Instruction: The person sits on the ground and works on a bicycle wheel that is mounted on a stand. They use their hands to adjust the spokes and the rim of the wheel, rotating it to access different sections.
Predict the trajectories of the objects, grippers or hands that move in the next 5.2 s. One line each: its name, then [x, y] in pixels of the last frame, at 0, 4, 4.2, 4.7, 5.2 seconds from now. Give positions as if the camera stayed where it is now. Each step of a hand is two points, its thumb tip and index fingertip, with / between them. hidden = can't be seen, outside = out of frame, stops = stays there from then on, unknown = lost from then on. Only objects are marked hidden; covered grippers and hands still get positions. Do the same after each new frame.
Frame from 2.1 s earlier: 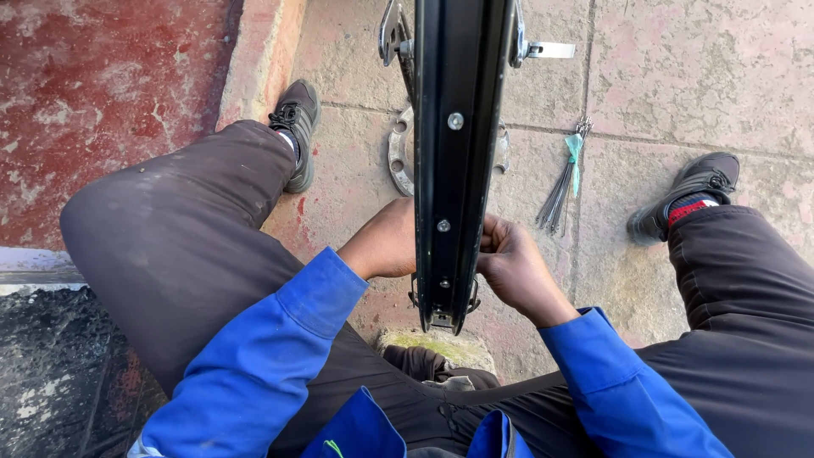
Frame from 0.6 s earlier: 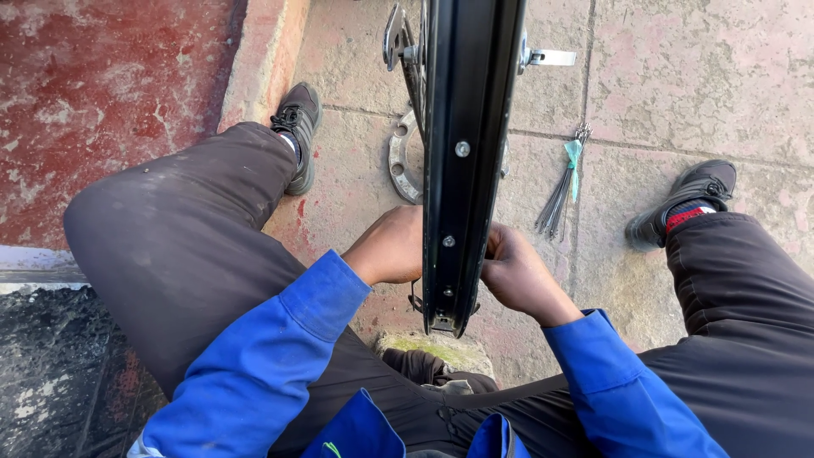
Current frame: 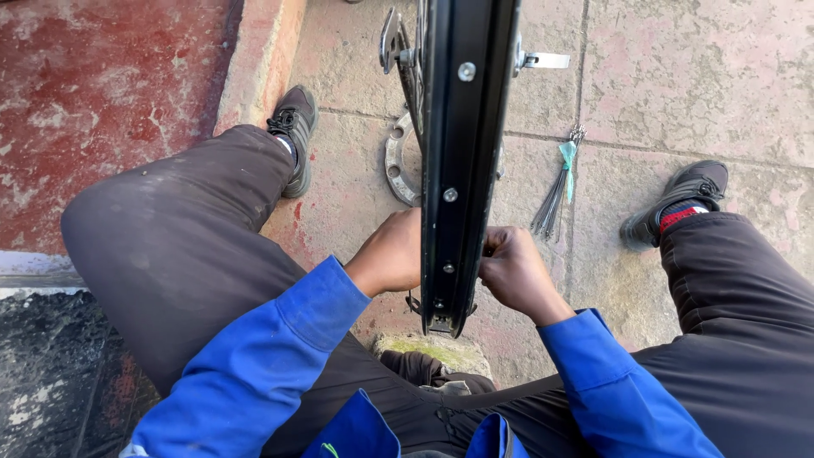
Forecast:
black-rimmed bicycle wheel: [459, 137] [508, 141] [493, 145] [499, 145] [459, 158]
right hand: [451, 262]/[466, 271] [718, 298]/[694, 250] [495, 241]/[495, 235] [461, 254]/[469, 266] [504, 234]/[498, 228]

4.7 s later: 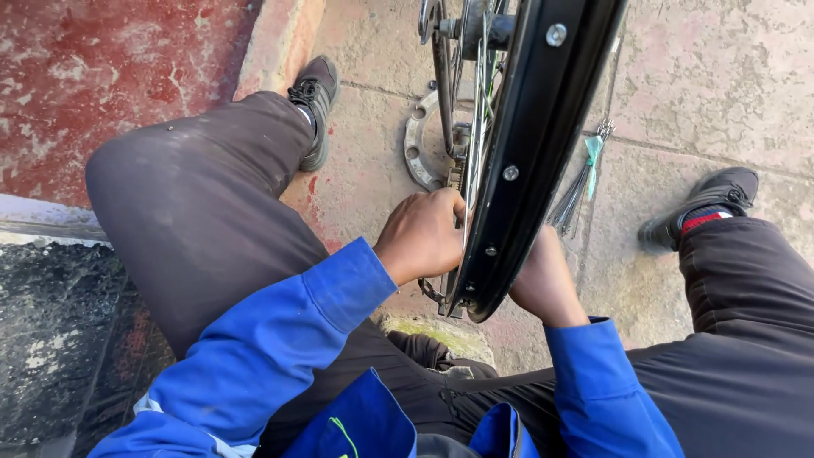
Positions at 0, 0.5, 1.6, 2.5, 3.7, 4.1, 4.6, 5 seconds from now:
black-rimmed bicycle wheel: [523, 132] [481, 143] [458, 153] [467, 158] [480, 137] [465, 140] [456, 136] [483, 138]
left hand: [468, 227]/[459, 240] [459, 232]/[460, 231] [485, 256]/[488, 245] [483, 242]/[468, 247] [471, 241]/[443, 244] [452, 245]/[431, 239] [457, 248]/[442, 241] [443, 197]/[448, 220]
right hand: [474, 243]/[482, 255] [521, 224]/[516, 217] [456, 253]/[461, 262] [471, 262]/[489, 276] [465, 260]/[482, 281] [454, 267]/[468, 286] [454, 251]/[460, 265] [456, 265]/[470, 283]

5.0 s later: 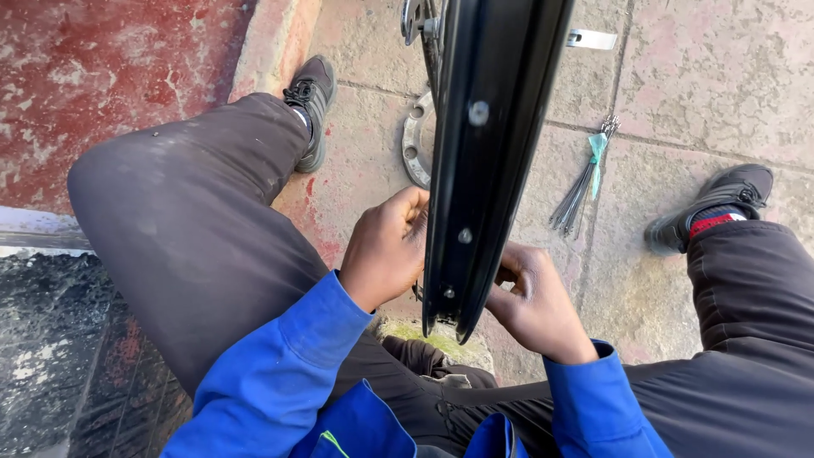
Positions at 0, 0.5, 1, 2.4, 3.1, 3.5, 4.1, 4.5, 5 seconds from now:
black-rimmed bicycle wheel: [483, 140] [445, 141] [462, 143] [437, 142] [460, 140] [451, 136] [467, 125] [465, 130] [483, 128]
left hand: [441, 201]/[447, 224] [458, 235]/[443, 243] [458, 241]/[442, 246] [449, 247]/[436, 248] [450, 251]/[428, 262] [449, 251]/[434, 258] [448, 239]/[437, 245] [448, 233]/[431, 242] [446, 234]/[438, 244]
right hand: [454, 271]/[469, 290] [442, 274]/[449, 275] [443, 277]/[451, 281] [437, 268]/[445, 258] [441, 275]/[455, 269] [450, 268]/[457, 264] [463, 258]/[469, 273] [447, 265]/[470, 272] [446, 270]/[479, 295]

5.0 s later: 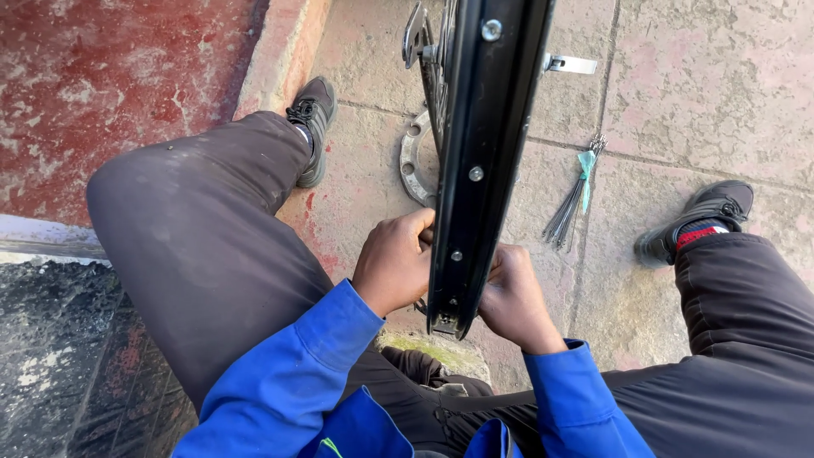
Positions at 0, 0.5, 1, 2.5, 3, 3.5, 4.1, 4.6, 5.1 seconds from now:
black-rimmed bicycle wheel: [481, 142] [463, 145] [474, 145] [445, 144] [459, 143] [459, 143] [453, 141] [469, 143] [465, 141]
left hand: [446, 242]/[439, 252] [455, 252]/[444, 250] [464, 250]/[448, 255] [464, 243]/[451, 233] [465, 250]/[452, 239] [463, 256]/[451, 245] [460, 262]/[450, 252] [460, 266]/[448, 258] [454, 268]/[441, 262]
right hand: [446, 277]/[478, 302] [431, 282]/[452, 278] [443, 276]/[457, 283] [445, 264]/[458, 260] [454, 266]/[468, 272] [442, 274]/[462, 281] [439, 273]/[449, 278] [445, 274]/[455, 266] [447, 272]/[453, 278]

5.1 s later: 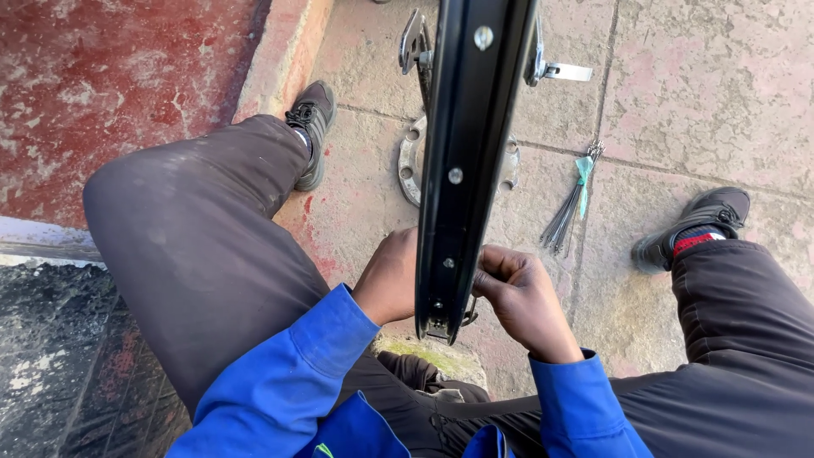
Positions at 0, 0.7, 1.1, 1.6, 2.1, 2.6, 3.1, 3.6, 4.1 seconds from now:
black-rimmed bicycle wheel: [467, 145] [463, 145] [475, 145] [484, 145] [481, 138] [467, 140] [466, 139] [483, 134] [485, 142]
left hand: [454, 272]/[440, 265] [453, 262]/[437, 270] [453, 263]/[431, 277] [460, 263]/[432, 269] [448, 223]/[454, 239] [450, 236]/[437, 252] [455, 236]/[436, 247] [444, 233]/[449, 246] [444, 231]/[455, 240]
right hand: [447, 275]/[453, 281] [456, 277]/[455, 279] [452, 272]/[453, 287] [443, 278]/[465, 306] [445, 286]/[454, 290] [435, 281]/[447, 290] [457, 260]/[462, 260] [460, 254]/[464, 256] [457, 247]/[468, 252]

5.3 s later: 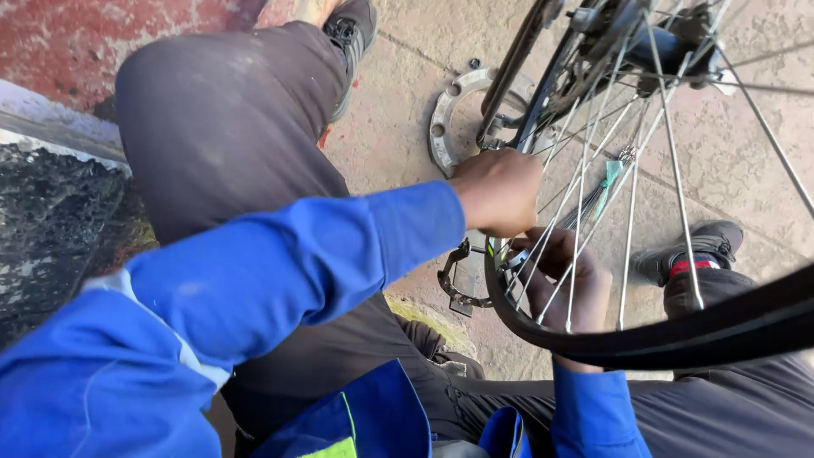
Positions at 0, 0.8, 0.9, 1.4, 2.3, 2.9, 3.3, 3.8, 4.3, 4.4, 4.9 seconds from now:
black-rimmed bicycle wheel: [655, 159] [656, 176] [662, 174] [671, 177] [683, 174] [671, 171] [666, 164] [659, 167] [657, 165] [658, 164] [664, 164]
small silver spoke wrench: [516, 258] [534, 245] [536, 239] [549, 252] [570, 247] [559, 251] [552, 253] [551, 263] [548, 259] [548, 261] hidden
left hand: [517, 209]/[510, 213] [547, 203]/[542, 208] [547, 195]/[544, 202] [563, 210]/[562, 214] [569, 223]/[550, 236] [555, 218]/[546, 229] [570, 204]/[560, 213] [568, 202]/[571, 222] [563, 204]/[561, 225] [567, 203]/[560, 226] [581, 210]/[563, 232]
right hand: [508, 257]/[530, 238] [531, 250]/[547, 235] [527, 251]/[544, 233] [534, 270]/[556, 245] [565, 250]/[577, 238] [557, 240]/[566, 232] [587, 228]/[601, 215] [561, 261]/[575, 241] [553, 254]/[565, 241] [552, 258]/[564, 241] [570, 263]/[581, 244]

